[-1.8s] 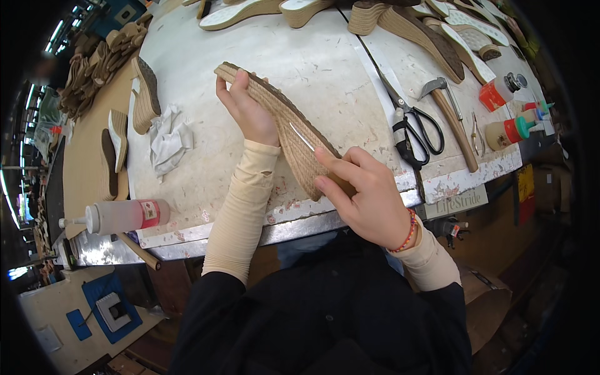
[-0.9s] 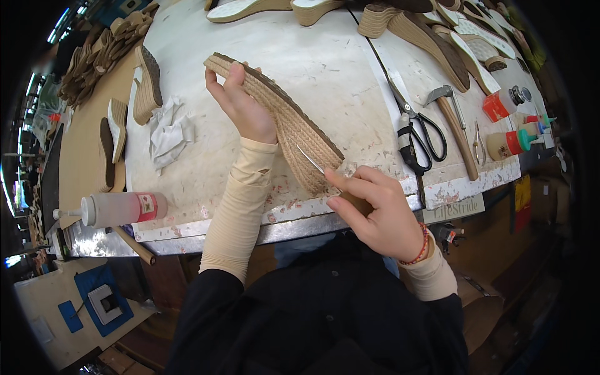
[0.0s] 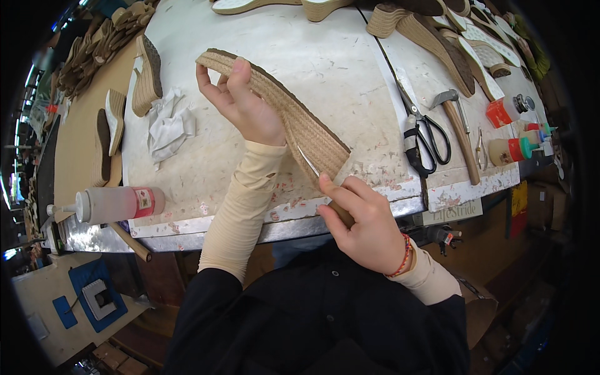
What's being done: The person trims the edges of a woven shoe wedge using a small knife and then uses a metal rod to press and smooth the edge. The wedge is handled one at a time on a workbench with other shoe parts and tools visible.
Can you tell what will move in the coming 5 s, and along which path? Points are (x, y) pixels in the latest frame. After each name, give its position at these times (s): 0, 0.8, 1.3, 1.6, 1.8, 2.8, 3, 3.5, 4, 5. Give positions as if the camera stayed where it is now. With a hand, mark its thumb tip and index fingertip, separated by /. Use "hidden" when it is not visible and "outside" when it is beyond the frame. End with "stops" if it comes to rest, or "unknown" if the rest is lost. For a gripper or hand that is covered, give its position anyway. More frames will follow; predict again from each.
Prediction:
woven wedge sole with white top: (287, 112) (289, 113) (297, 121) (315, 137) stops
awl with wooden handle: (328, 189) (336, 191) (350, 193) (356, 206) (352, 216) (354, 209) (359, 219) (350, 217) stops
left hand: (235, 66)/(209, 60) (237, 65)/(211, 56) (261, 61)/(235, 52) (310, 93)/(279, 72) (293, 164)/(294, 140) (297, 173)/(297, 147) (298, 175)/(299, 148) (295, 174)/(296, 148) (294, 172)/(296, 149) (294, 168)/(293, 147)
right hand: (325, 210)/(321, 179) (334, 213)/(331, 183) (346, 211)/(345, 179) (355, 221)/(347, 190) (352, 223)/(338, 196) (355, 218)/(342, 198) (358, 225)/(344, 206) (349, 223)/(335, 205) (349, 225)/(338, 204) (350, 222)/(340, 203)

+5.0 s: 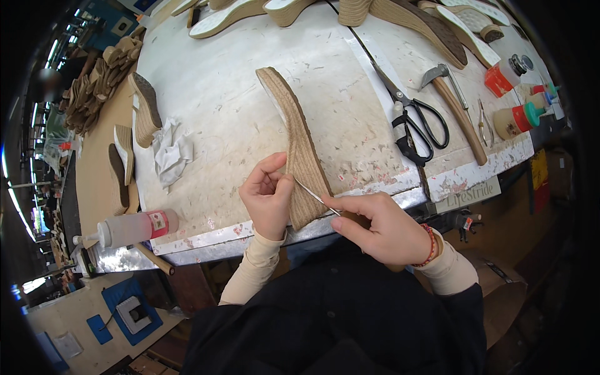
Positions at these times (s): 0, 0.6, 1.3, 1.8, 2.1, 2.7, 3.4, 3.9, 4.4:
awl with wooden handle: (340, 216) (360, 205) (352, 209) (362, 209) (367, 192) (345, 174) (337, 164) (341, 174) (377, 154)
left hand: (286, 176)/(282, 156) (285, 172)/(281, 152) (287, 142)/(287, 130) (300, 195)/(275, 161) (290, 182)/(271, 157) (295, 138)/(283, 115) (297, 137)/(283, 111) (296, 137)/(283, 112) (299, 131)/(284, 110)
right hand: (338, 225)/(330, 206) (356, 215)/(348, 192) (352, 216)/(339, 199) (364, 212)/(348, 193) (364, 199)/(357, 178) (342, 182)/(334, 157) (336, 185)/(328, 159) (337, 185)/(330, 160) (370, 161)/(367, 136)

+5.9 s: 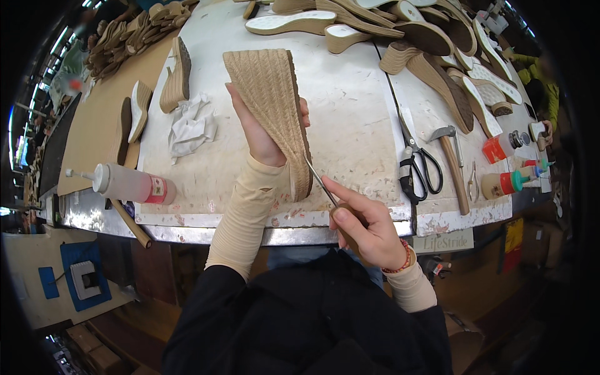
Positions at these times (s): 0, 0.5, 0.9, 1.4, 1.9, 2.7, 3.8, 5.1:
awl with wooden handle: (337, 205) (339, 202) (339, 191) (336, 200) (341, 197) (336, 204) (336, 213) (332, 210)
left hand: (219, 89)/(293, 81) (219, 91)/(297, 88) (217, 94)/(293, 85) (215, 96)/(294, 88) (218, 97)/(296, 87) (212, 96)/(288, 89) (206, 97)/(280, 82) (208, 98)/(280, 82)
right hand: (337, 214)/(324, 182) (338, 212)/(325, 180) (345, 213)/(330, 176) (334, 217)/(325, 182) (342, 218)/(330, 179) (334, 219)/(325, 180) (333, 226)/(324, 188) (328, 228)/(323, 187)

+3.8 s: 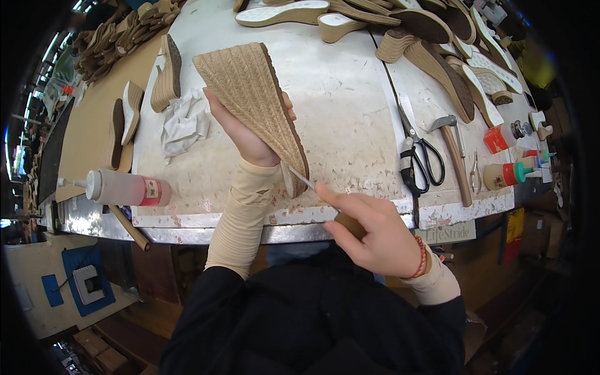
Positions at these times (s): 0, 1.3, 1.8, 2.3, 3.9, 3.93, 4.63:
woven wedge sole with white top: (258, 111) (256, 111) (262, 112) (255, 113) (287, 117) stops
awl with wooden handle: (336, 210) (331, 207) (323, 197) (331, 200) (324, 174) (324, 173) (330, 180)
left hand: (195, 95)/(272, 74) (197, 95)/(272, 74) (204, 95)/(276, 77) (198, 93)/(269, 78) (231, 91)/(306, 90) (231, 92)/(306, 90) (235, 86)/(303, 82)
right hand: (333, 223)/(322, 184) (328, 225)/(320, 183) (319, 215)/(311, 171) (331, 212)/(320, 179) (328, 186)/(312, 154) (328, 186)/(311, 153) (328, 197)/(312, 159)

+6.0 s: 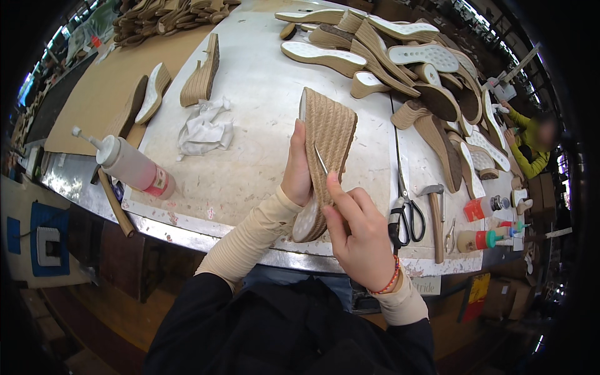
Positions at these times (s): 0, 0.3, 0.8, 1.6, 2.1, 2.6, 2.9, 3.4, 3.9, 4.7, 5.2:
woven wedge sole with white top: (324, 157) (321, 153) (313, 153) (472, 217) (471, 334) hidden hidden hidden hidden hidden hidden
awl with wooden handle: (337, 195) (359, 213) (384, 202) (377, 205) (377, 205) (377, 205) (377, 205) (377, 205) (377, 205) (376, 204) (382, 203)
woven wedge sole with white top: (155, 92) (155, 92) (155, 92) (155, 92) (155, 92) (155, 92) (155, 92) (156, 85) (169, 52) (285, 133) (344, 147)
left hand: (284, 119)/(342, 137) (278, 115)/(342, 133) (270, 113)/(335, 127) (316, 122)/(318, 113) (304, 120)/(304, 113) (328, 123)/(326, 117) (280, 55)/(275, 51) (145, 99)/(133, 121) (175, 59)/(174, 59) (286, 123)/(282, 107) (332, 121)/(361, 132)
right hand: (331, 212)/(331, 176) (350, 230)/(353, 195) (373, 217)/(391, 190) (421, 251)/(437, 237) (464, 332)/(464, 328) (465, 358)/(470, 353) (418, 267)/(418, 263) (333, 255)/(335, 249) (332, 254)/(333, 248) (368, 225)/(381, 211) (373, 215)/(383, 205)

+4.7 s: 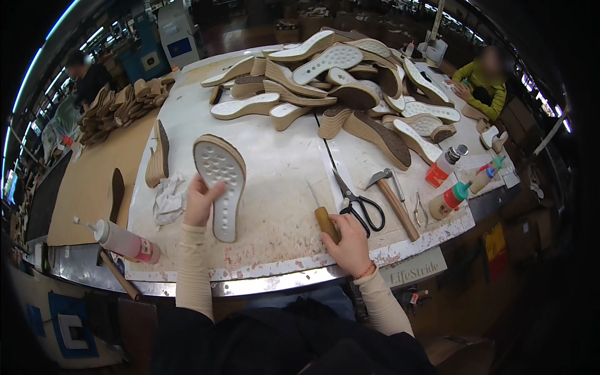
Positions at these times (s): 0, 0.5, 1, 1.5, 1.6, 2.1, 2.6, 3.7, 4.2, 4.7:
awl with wooden handle: (322, 213) (329, 210) (318, 247) (299, 260) (297, 260) (287, 255) (286, 249) (285, 237) (283, 237) (289, 228)
woven wedge sole with white top: (222, 185) (267, 178) (276, 195) (272, 197) (272, 196) (271, 195) (271, 195) (273, 197) stops
left hand: (221, 177)/(217, 165) (251, 161)/(277, 160) (256, 169)/(285, 180) (249, 172)/(281, 184) (250, 172)/(281, 185) (248, 173)/(280, 185) (247, 176)/(279, 186) (251, 176)/(284, 189) (249, 177)/(281, 188) (255, 176)/(285, 190)
right hand: (324, 235)/(332, 217) (326, 224)/(335, 211) (310, 258)/(315, 236) (300, 265)/(299, 247) (300, 262)/(297, 242) (290, 260)/(284, 240) (291, 263)/(284, 237) (286, 247)/(282, 226) (284, 247)/(278, 228) (289, 237)/(286, 218)

